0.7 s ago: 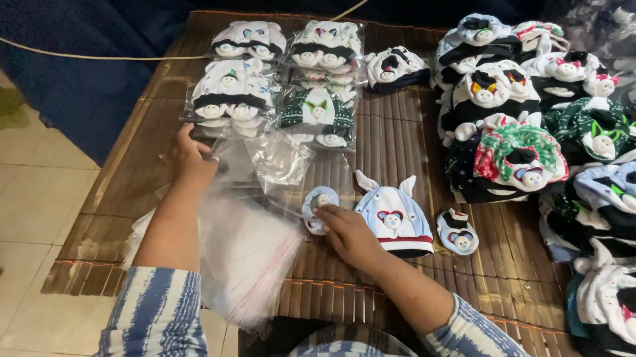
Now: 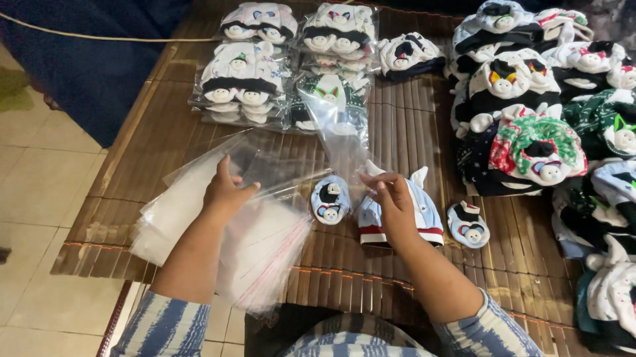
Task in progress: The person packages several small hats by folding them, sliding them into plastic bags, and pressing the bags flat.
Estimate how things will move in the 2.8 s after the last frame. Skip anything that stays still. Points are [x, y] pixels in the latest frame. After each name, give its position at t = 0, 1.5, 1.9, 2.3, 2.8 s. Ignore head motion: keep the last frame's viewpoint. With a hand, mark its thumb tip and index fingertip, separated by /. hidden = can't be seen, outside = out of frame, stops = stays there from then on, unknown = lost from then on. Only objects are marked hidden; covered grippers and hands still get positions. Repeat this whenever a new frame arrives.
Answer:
clear plastic bag: [336, 134] [225, 212] hidden hidden hidden
stack of clear plastic bags: [227, 230] [217, 231] [210, 225] [214, 212] [214, 212]
left hand: [255, 186]/[226, 160] [206, 257]/[204, 250] [285, 200]/[286, 190] [382, 227]/[380, 204] [388, 221]/[395, 214]
right hand: [379, 182]/[376, 179] [262, 214]/[265, 186] [268, 236]/[266, 219] [424, 229]/[420, 205] [463, 231]/[462, 217]

